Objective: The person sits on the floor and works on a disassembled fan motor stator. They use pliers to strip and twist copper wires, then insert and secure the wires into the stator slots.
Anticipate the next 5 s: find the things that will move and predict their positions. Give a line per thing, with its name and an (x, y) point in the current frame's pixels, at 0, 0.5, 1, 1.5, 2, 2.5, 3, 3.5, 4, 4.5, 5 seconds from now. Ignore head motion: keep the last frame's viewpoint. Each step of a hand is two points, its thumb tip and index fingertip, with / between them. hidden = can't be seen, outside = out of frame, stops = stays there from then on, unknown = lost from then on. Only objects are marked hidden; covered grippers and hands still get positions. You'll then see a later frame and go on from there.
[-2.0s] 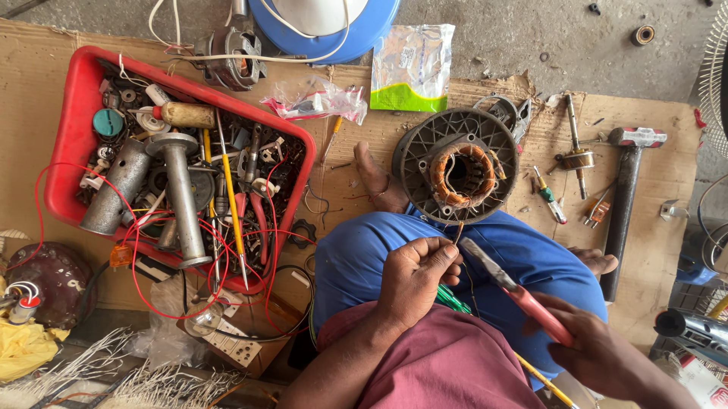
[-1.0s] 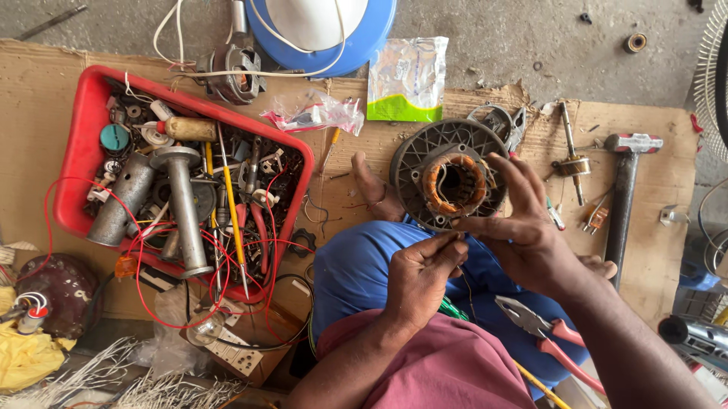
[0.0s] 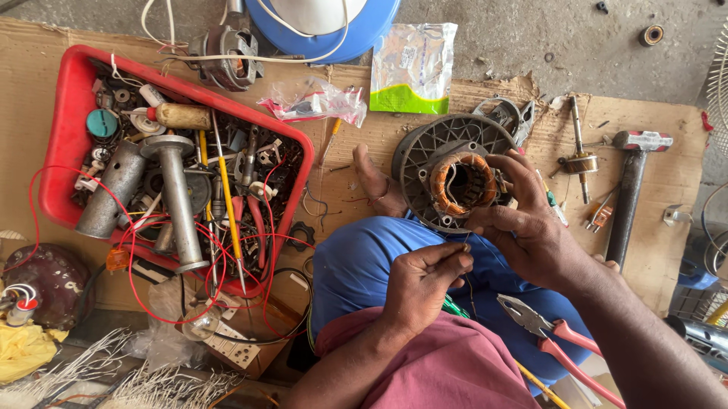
thin dark lead wire: (470, 284) (470, 291) (471, 272) (474, 277) (469, 280) (465, 281) (466, 289) (463, 285) (462, 280) (460, 270) (463, 274)
left hand: (467, 259)/(469, 250) (459, 271)/(462, 262) (483, 281)/(481, 271) (463, 268)/(470, 274) (464, 267)/(469, 273) (412, 240)/(413, 226) (455, 207)/(472, 199) (464, 226)/(474, 216) (461, 222)/(477, 206) (461, 223)/(477, 207) (468, 225)/(482, 211)
right hand: (477, 230)/(468, 221) (483, 252)/(476, 248) (478, 305)/(480, 273) (486, 294)/(484, 275) (484, 285)/(482, 274) (487, 227)/(463, 226) (464, 233)/(450, 232) (461, 235)/(445, 232) (464, 234)/(450, 232) (477, 234)/(468, 220) (465, 235)/(452, 229)

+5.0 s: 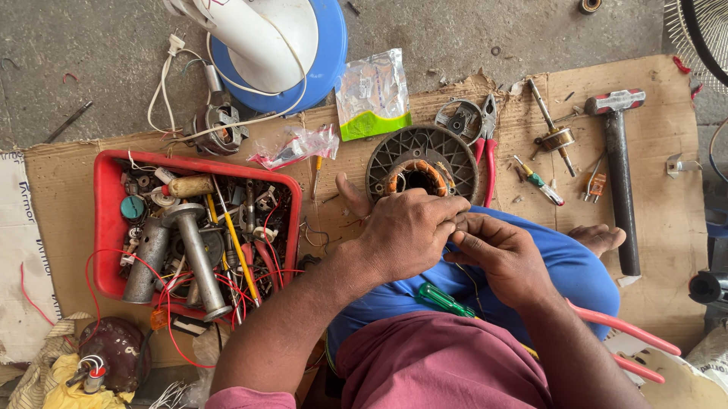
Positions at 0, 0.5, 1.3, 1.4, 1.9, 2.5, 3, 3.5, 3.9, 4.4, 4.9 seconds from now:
thin dark lead wire: (464, 272) (464, 270) (464, 272) (465, 272) (465, 271) (464, 270) (463, 269) (464, 270) (463, 270) (463, 270) (459, 221)
left hand: (453, 223)/(464, 207) (452, 227)/(461, 213) (444, 234)/(459, 212) (445, 235)/(454, 220) (443, 228)/(453, 215) (441, 227)/(454, 216) (441, 225)/(459, 213) (441, 222)/(460, 210) (449, 227)/(469, 215) (445, 227)/(462, 211) (443, 223)/(458, 209)
right hand: (460, 234)/(449, 231) (461, 235)/(451, 229) (463, 232)/(450, 223) stops

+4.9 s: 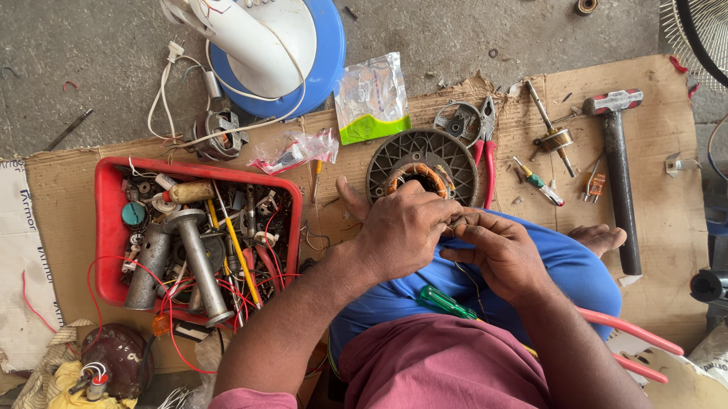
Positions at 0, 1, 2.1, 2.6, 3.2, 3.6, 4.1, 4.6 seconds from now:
thin dark lead wire: (460, 223) (455, 221) (452, 223) (448, 228) (445, 231) stops
left hand: (444, 225)/(458, 211) (443, 227)/(457, 210) (441, 224)/(455, 212) (440, 223)/(456, 213) (440, 221)/(457, 195) (442, 224)/(455, 204) stops
right hand: (465, 225)/(453, 222) (459, 232)/(454, 225) (449, 244)/(454, 226) (448, 243)/(451, 230) (458, 226)/(443, 228) (442, 242)/(456, 225) (457, 225)/(444, 228) (442, 242)/(455, 227)

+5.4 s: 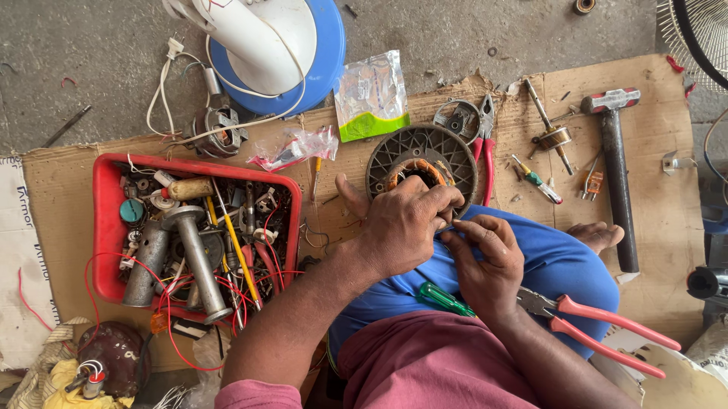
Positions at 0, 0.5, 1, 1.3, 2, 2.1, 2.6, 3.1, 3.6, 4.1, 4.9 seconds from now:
right hand: (444, 238)/(456, 223) (464, 244)/(460, 224) (456, 225)/(450, 232) (454, 246)/(465, 226) (460, 245)/(463, 224) (452, 247)/(466, 229) (460, 230)/(455, 236) (448, 244)/(457, 233) (461, 252)/(466, 232) (462, 227)/(456, 237) (467, 229)/(461, 241)

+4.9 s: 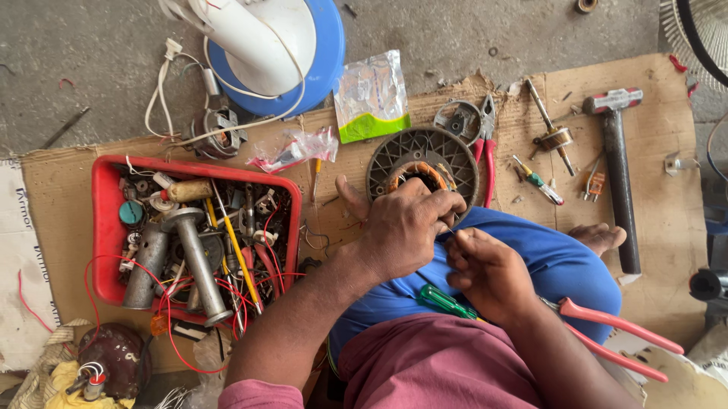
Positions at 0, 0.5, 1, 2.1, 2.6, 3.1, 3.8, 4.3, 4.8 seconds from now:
thin dark lead wire: (450, 231) (452, 231) (454, 230) (476, 202) (460, 161) (496, 125) (513, 164) (530, 153) (512, 148)
right hand: (468, 231)/(462, 242) (454, 243)/(461, 232) (465, 231)/(456, 244) (483, 204)/(475, 209) (466, 166)/(464, 169) (487, 175)/(484, 160) (497, 160)/(489, 155) (503, 155)/(494, 147) (488, 160)/(481, 147)

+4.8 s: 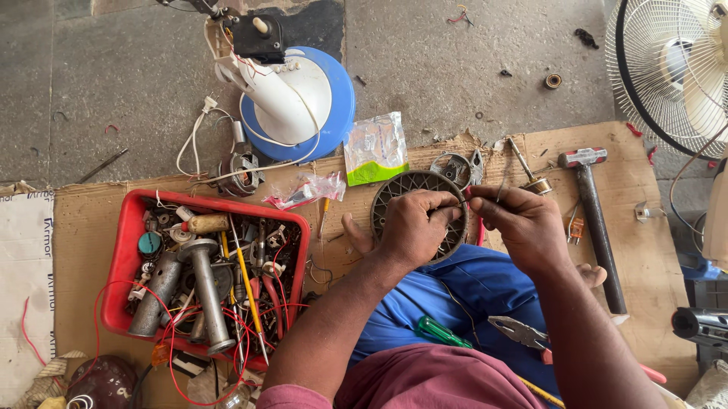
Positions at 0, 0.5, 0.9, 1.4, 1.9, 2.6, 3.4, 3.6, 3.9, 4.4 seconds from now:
thin dark lead wire: (498, 193) (486, 184) (455, 184) (464, 186) (469, 181) (471, 179) (473, 179) (470, 185) (467, 185) (459, 183)
left hand: (458, 211)/(457, 200) (457, 210)/(457, 197) (449, 202)/(449, 196) (453, 196)/(450, 194) (456, 192)/(452, 192) (456, 193)/(451, 192) (458, 200)/(457, 189) stops
right hand: (479, 204)/(472, 192) (470, 203)/(468, 191) (462, 209)/(457, 195) (450, 213)/(450, 215) (453, 209)/(450, 212) (452, 210)/(451, 205) (470, 190)/(467, 185) (469, 195)/(470, 186) (465, 196)/(467, 188) (462, 193)/(466, 188)

